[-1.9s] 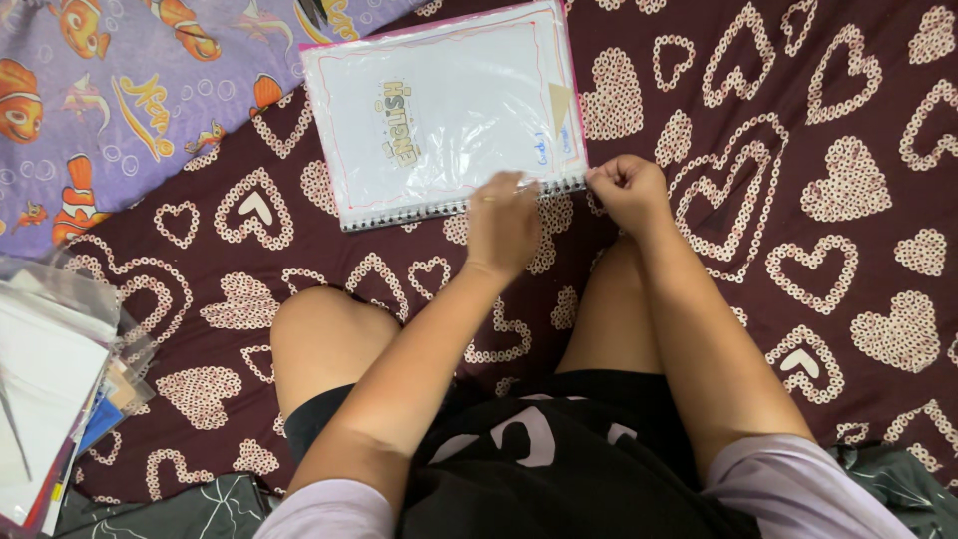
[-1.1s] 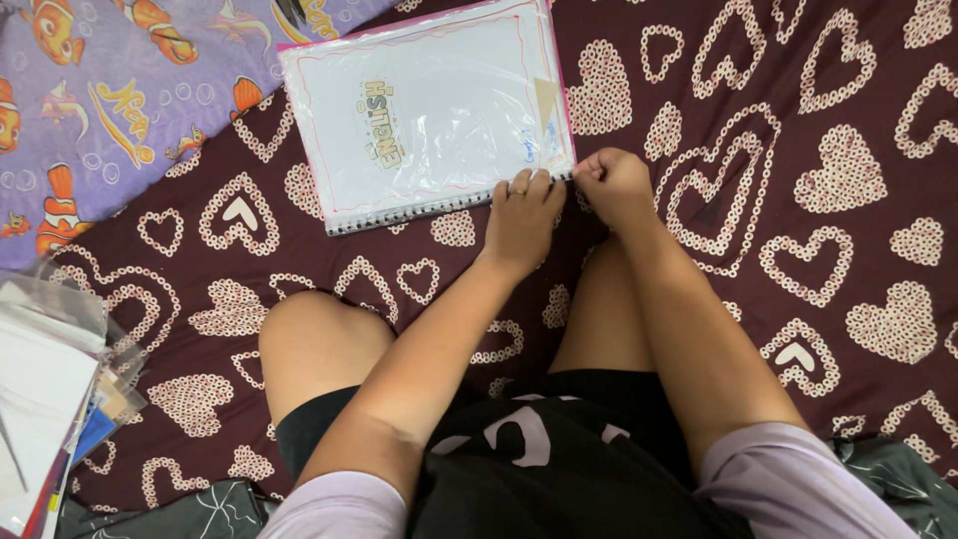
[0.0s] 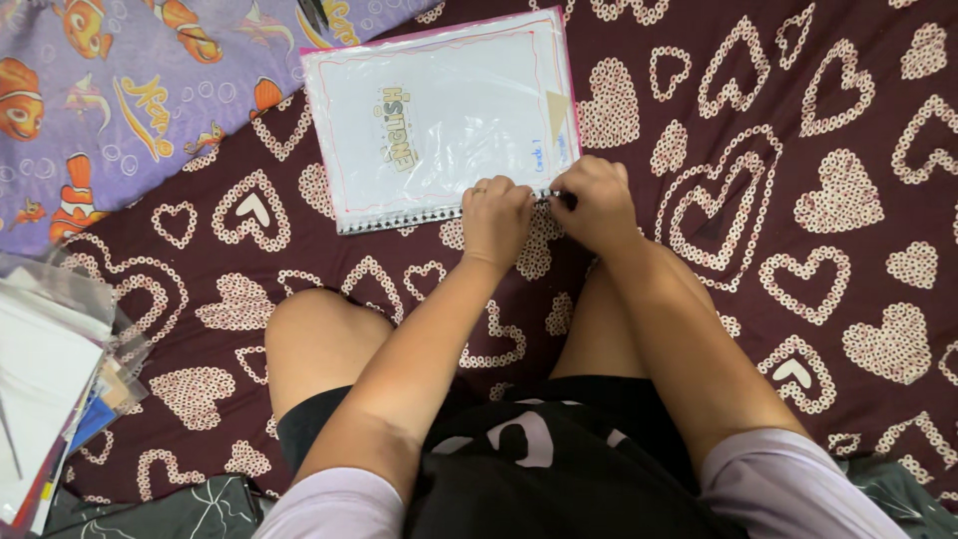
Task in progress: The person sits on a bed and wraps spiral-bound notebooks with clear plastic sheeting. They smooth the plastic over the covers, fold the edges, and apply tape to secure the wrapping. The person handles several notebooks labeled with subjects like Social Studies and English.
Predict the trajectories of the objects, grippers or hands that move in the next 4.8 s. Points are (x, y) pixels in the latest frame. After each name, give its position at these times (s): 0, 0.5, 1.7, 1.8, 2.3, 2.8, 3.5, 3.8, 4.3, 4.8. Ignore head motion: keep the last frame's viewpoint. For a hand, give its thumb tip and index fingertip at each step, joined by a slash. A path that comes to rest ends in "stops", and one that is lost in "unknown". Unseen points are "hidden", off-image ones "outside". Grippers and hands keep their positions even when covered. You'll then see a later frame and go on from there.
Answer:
left hand: (532, 199)/(530, 197) (507, 209)/(504, 194) (478, 213)/(473, 197) (469, 215)/(464, 204) (462, 215)/(462, 207) (462, 220)/(456, 208) (449, 225)/(453, 222) (437, 231)/(447, 222) (424, 231)/(421, 217) (412, 238)/(413, 235)
right hand: (554, 198)/(558, 191) (547, 194)/(552, 184) (502, 207)/(504, 194) (500, 209)/(501, 195) (502, 208)/(499, 198) (488, 211)/(483, 203) (503, 200)/(500, 199) (500, 211)/(500, 211) (458, 230)/(449, 214) (449, 227)/(449, 223)

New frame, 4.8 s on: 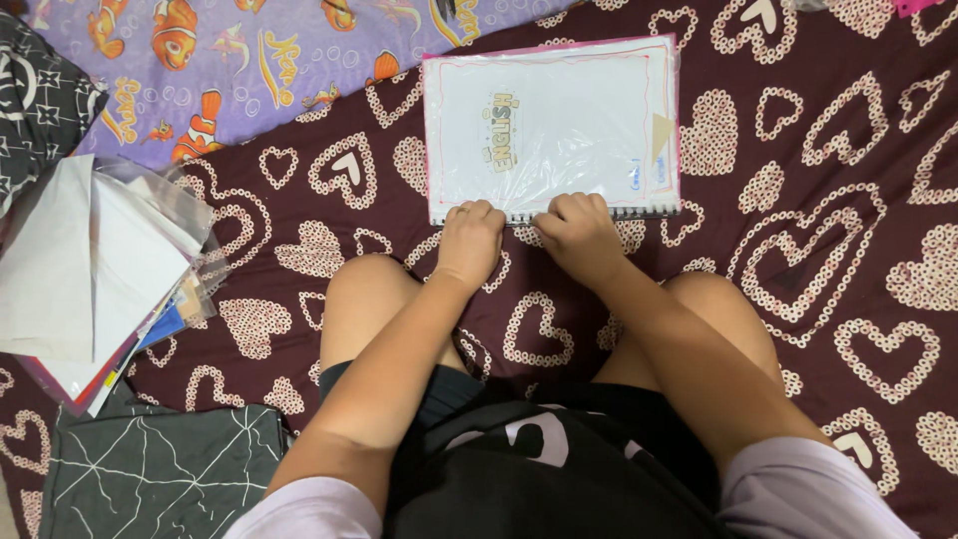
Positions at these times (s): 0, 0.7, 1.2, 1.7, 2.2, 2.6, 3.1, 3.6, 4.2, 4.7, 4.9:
left hand: (497, 230)/(498, 227) (492, 217)/(491, 216) (491, 221)/(492, 218) (498, 227)/(499, 220) (462, 225)/(462, 209) (474, 224)/(460, 221) (477, 224)/(464, 216) (443, 221)/(430, 215) (433, 226)/(422, 222) (420, 226)/(419, 217) (420, 228)/(416, 219)
right hand: (538, 227)/(540, 223) (537, 220)/(541, 221) (522, 225)/(535, 218) (516, 219)/(521, 217) (513, 227)/(513, 215) (497, 231)/(501, 227) (489, 226)/(488, 218) stops

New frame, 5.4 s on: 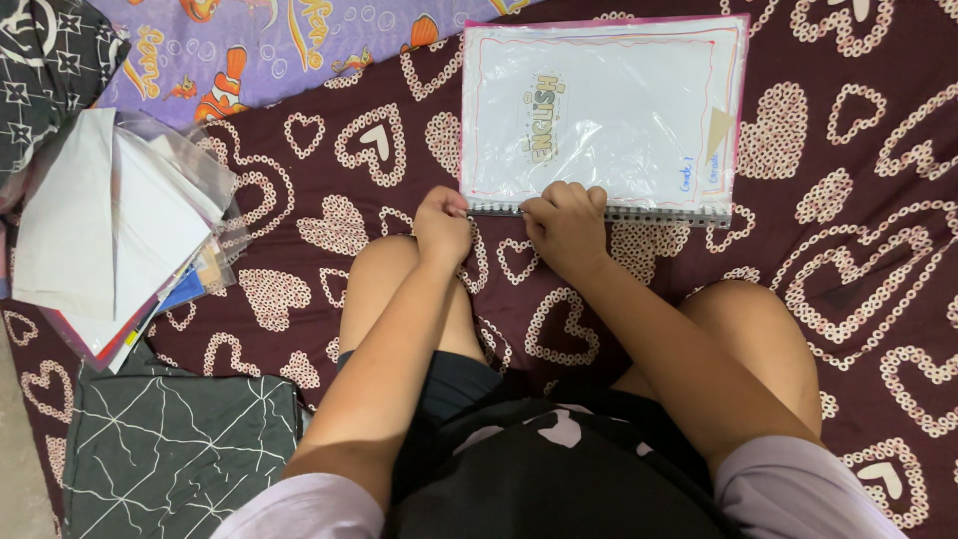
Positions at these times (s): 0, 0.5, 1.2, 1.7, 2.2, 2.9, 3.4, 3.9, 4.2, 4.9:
left hand: (453, 209)/(462, 205) (457, 202)/(467, 193) (507, 211)/(509, 209) (544, 231)/(555, 221) (565, 223)/(561, 222) (564, 221)/(578, 212) (585, 235)/(620, 222) (599, 239)/(625, 217) (626, 249)/(659, 224) (658, 248)/(695, 217)
right hand: (528, 217)/(526, 213) (529, 215)/(529, 212) (570, 225)/(561, 211) (746, 236)/(753, 239) (747, 227)/(754, 230) (759, 220)/(760, 224) (758, 220)/(757, 223) (762, 222)/(766, 227) (765, 222)/(767, 225) (767, 214)/(763, 218)

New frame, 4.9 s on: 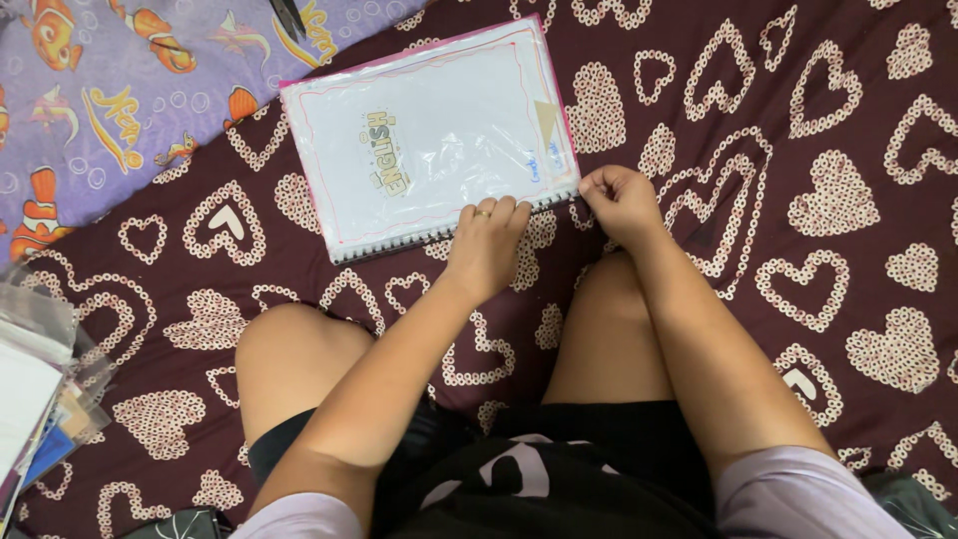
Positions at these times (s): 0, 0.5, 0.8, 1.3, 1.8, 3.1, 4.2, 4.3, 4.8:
left hand: (505, 241)/(524, 205) (522, 214)/(523, 214) (522, 211)/(527, 200) (540, 213)/(533, 204) (560, 200)/(532, 195) (539, 218)/(543, 194) (440, 225)/(433, 228) (439, 226)/(434, 227) (461, 230)/(451, 220)
right hand: (584, 186)/(583, 190) (581, 189)/(590, 192) (589, 185)/(590, 179) (584, 190)/(587, 192) (581, 196)/(585, 202) (554, 204)/(553, 192) (509, 224)/(512, 214) (494, 226)/(514, 213) (490, 234)/(506, 213)

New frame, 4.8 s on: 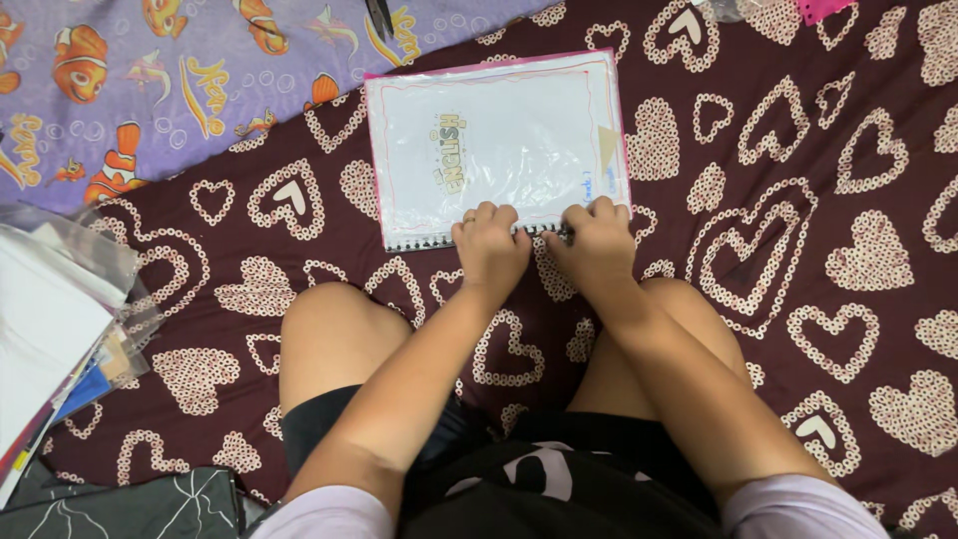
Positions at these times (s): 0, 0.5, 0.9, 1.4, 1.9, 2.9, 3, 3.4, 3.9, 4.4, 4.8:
left hand: (520, 232)/(513, 222) (514, 235)/(515, 229) (515, 255)/(512, 222) (422, 244)/(405, 225) (430, 243)/(428, 233) (393, 244)/(392, 245) (392, 244)/(393, 245) (407, 243)/(402, 238) (419, 251)/(414, 239) (414, 241)/(406, 240) (390, 244)/(403, 229)
right hand: (548, 238)/(567, 220) (543, 237)/(535, 228) (535, 246)/(527, 225) (499, 239)/(534, 234) (492, 238)/(532, 218) (496, 243)/(531, 227) stops

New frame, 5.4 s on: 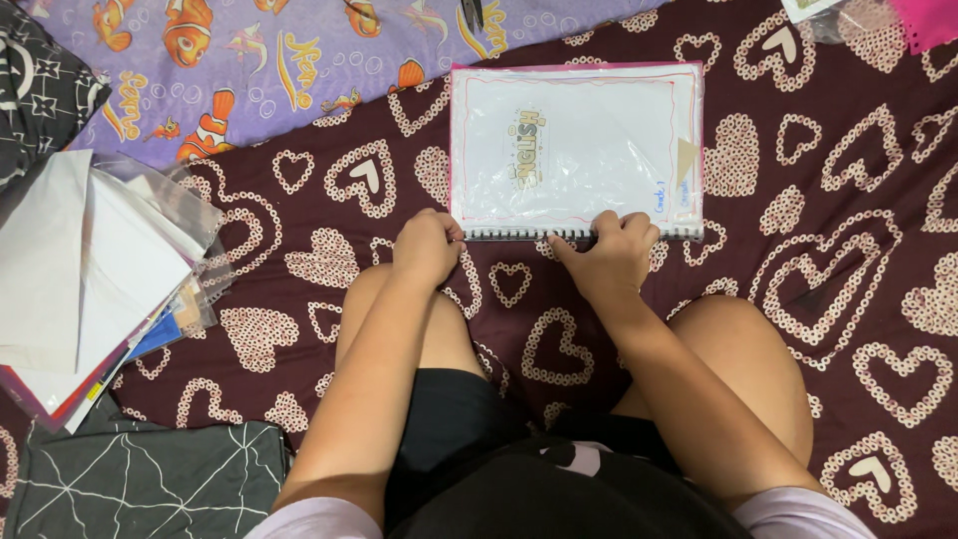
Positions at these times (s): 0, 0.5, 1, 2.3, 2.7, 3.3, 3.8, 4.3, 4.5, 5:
left hand: (461, 245)/(456, 242) (454, 244)/(456, 243) (458, 229)/(455, 233) (469, 236)/(459, 237) (468, 243)/(454, 243) (444, 245)/(449, 246) (448, 237)/(449, 244) (445, 238)/(441, 230) (450, 238)/(456, 233) (452, 240)/(461, 230)

